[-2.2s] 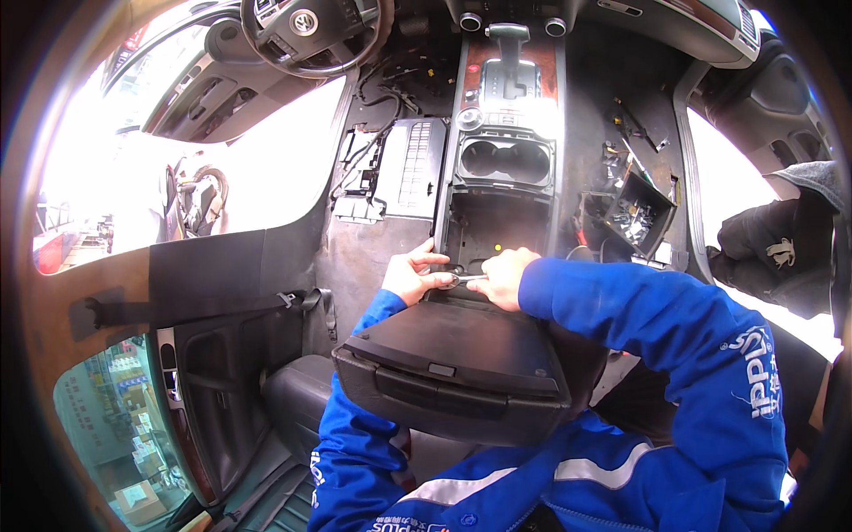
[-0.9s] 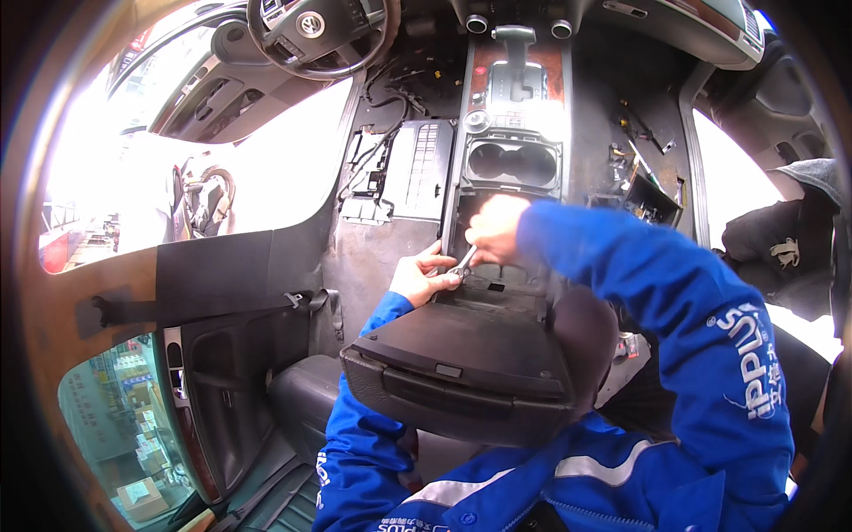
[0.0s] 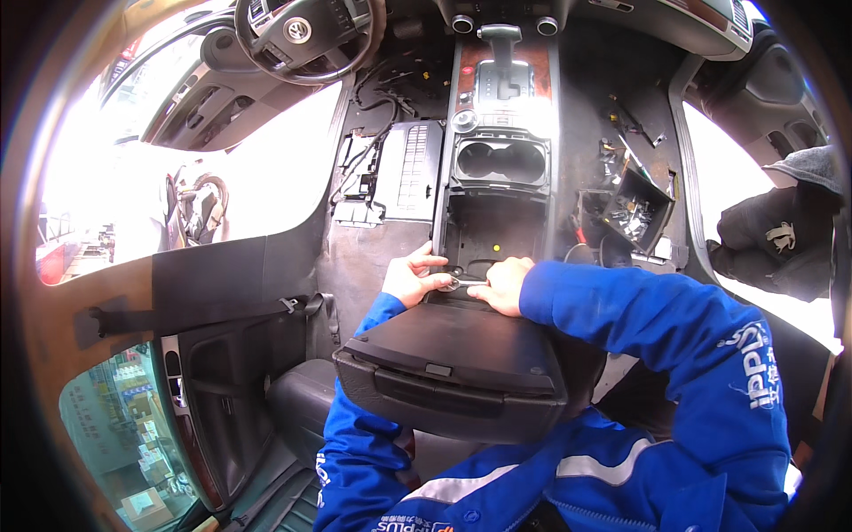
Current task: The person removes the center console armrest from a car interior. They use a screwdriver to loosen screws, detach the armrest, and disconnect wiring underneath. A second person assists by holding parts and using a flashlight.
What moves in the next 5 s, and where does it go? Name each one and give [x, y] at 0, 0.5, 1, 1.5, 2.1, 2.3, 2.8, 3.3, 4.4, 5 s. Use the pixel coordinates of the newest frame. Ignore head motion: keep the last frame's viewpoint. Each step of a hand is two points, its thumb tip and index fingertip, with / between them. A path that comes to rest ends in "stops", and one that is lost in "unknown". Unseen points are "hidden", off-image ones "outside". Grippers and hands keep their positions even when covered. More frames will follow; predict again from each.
ratchet wrench with black-handled driver extension: [466, 283] [448, 252] [436, 249] [467, 280] [446, 255] [451, 270] [436, 255] [458, 277] [448, 252] [431, 250]
right hand: [472, 296]/[496, 292] [466, 254]/[469, 230] [446, 242]/[444, 220] [473, 292]/[499, 282] [456, 264]/[469, 242] [460, 279]/[479, 270] [455, 266]/[457, 239] [459, 293]/[486, 287] [472, 254]/[474, 232] [436, 240]/[430, 218]

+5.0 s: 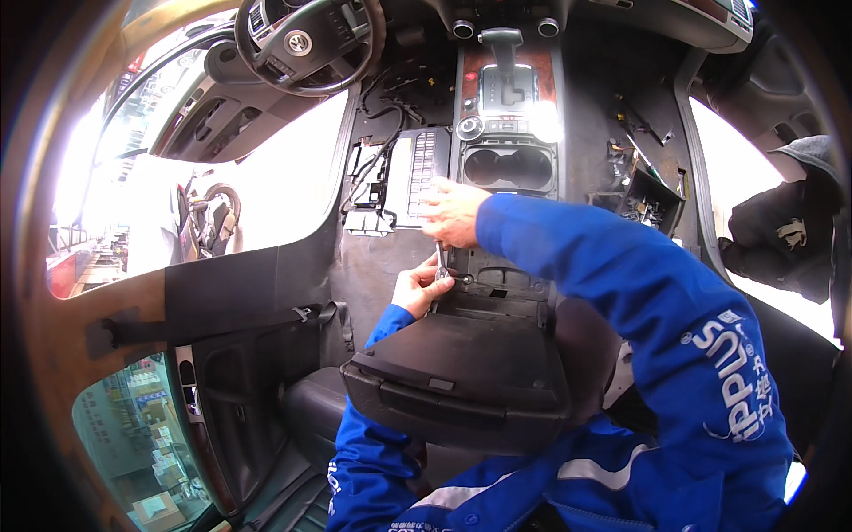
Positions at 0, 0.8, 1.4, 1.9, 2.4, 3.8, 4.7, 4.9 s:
ratchet wrench with black-handled driver extension: [441, 259] [439, 263] [453, 264] [464, 285] [449, 263] [449, 272] [455, 280] [447, 267]
right hand: [445, 249]/[438, 227] [438, 254]/[431, 236] [462, 260]/[466, 247] [464, 297]/[491, 289] [464, 267]/[470, 245] [461, 285]/[460, 265] [456, 300]/[475, 288] [450, 297]/[463, 277]

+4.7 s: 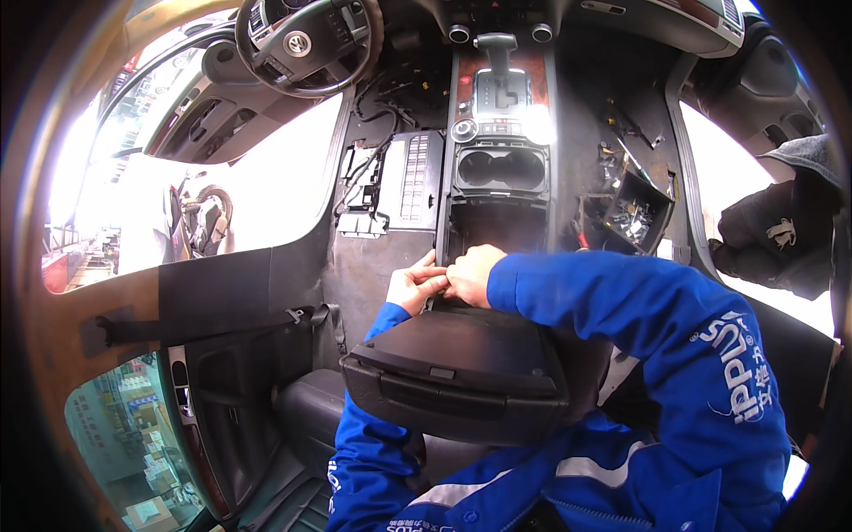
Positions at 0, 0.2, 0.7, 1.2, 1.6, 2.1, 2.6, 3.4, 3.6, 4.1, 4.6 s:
ratchet wrench with black-handled driver extension: [449, 279] [441, 267] [456, 279] [450, 272] [456, 277] [446, 287] [473, 198] [463, 206] [461, 207] [451, 229] [456, 219]
left hand: [444, 280]/[446, 268] [442, 279]/[445, 272] [445, 279]/[446, 269] [446, 281]/[447, 272] [446, 281]/[447, 270] [430, 271]/[429, 252] [451, 277]/[448, 232] stops
right hand: [450, 299]/[469, 287] [445, 296]/[457, 277] [451, 294]/[479, 282] [459, 283]/[473, 261] [458, 288]/[484, 273] [456, 302]/[461, 281] [472, 211]/[483, 194] [458, 219]/[467, 205] [461, 222]/[468, 208] [455, 245]/[462, 219] [449, 238]/[464, 221]

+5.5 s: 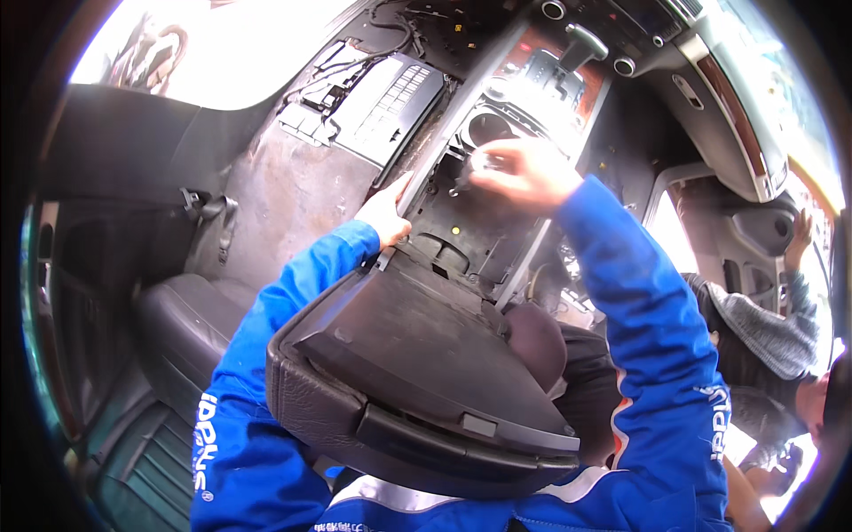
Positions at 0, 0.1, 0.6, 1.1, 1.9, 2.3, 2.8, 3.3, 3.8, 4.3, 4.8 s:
ratchet wrench with black-handled driver extension: [473, 168] [519, 188] [529, 216] [528, 221] [530, 227] [523, 229] [508, 260] [501, 257] [499, 293] stops
right hand: [473, 183]/[474, 166] [524, 199]/[526, 181] [536, 224]/[539, 209] [546, 233]/[537, 212] [524, 237]/[539, 213] [517, 242]/[525, 229] [504, 277]/[510, 259] [500, 278]/[504, 258] [505, 315]/[519, 287] [497, 309]/[504, 280] [493, 305]/[496, 280]

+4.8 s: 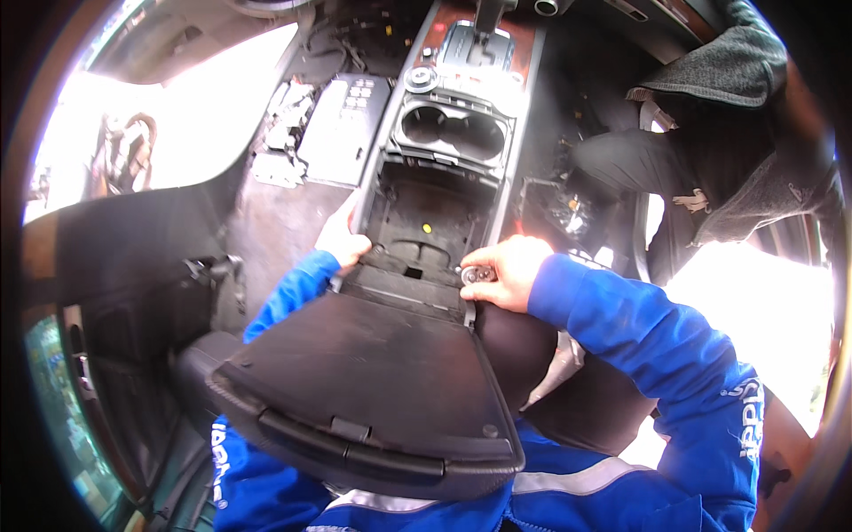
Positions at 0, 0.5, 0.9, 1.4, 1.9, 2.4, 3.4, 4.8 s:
ratchet wrench with black-handled driver extension: [477, 274] [455, 271] [509, 241] [657, 279] [670, 294] [676, 284] [659, 367] [531, 313]
black armrest lid: [370, 392] [370, 392] [370, 392] [370, 392] [370, 392] [370, 392] [370, 392] [399, 379]
left hand: [365, 242]/[365, 190] [372, 205]/[348, 182] [373, 209]/[344, 176] [368, 214]/[338, 179] [329, 234]/[337, 217] [300, 245]/[299, 223] [340, 496]/[329, 490] [327, 391]/[321, 333]
right hand: [468, 294]/[470, 268] [467, 291]/[463, 267] [521, 268]/[514, 237] [705, 303]/[685, 275] [728, 331]/[708, 318] [725, 321]/[711, 314] [712, 290]/[704, 305] [542, 322]/[539, 320]

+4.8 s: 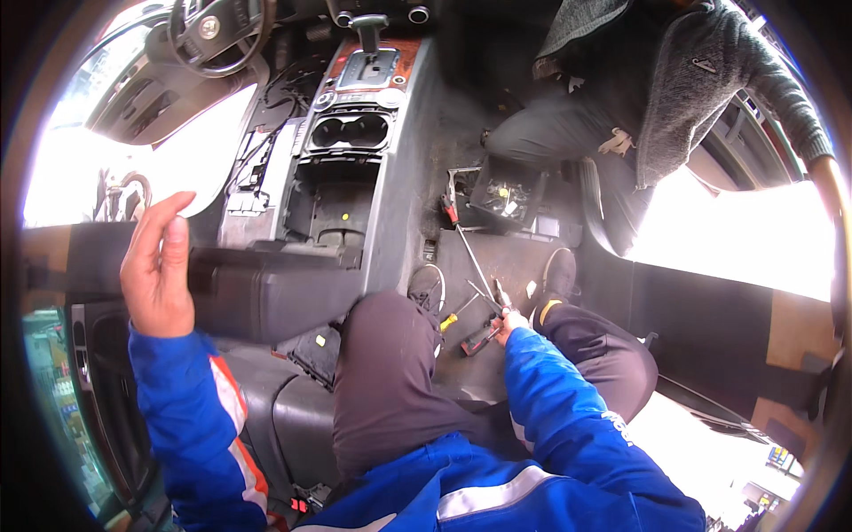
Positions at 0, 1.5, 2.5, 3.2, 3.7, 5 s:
black plastic box of screws: [506, 196] [505, 204] [500, 250] [501, 248] [513, 243] [380, 140]
black armrest lid: [266, 290] [249, 301] [238, 299] [241, 302] [232, 299] [252, 316]
left hand: [174, 219]/[183, 201] [167, 267]/[183, 268] [157, 258]/[169, 269] [155, 262]/[162, 267] [160, 259]/[172, 265] [191, 259]/[204, 257]
right hand: [503, 309]/[502, 308] [513, 250]/[515, 252] [497, 241]/[501, 236] [493, 254]/[499, 250] [501, 239]/[509, 244] [290, 228]/[300, 241]

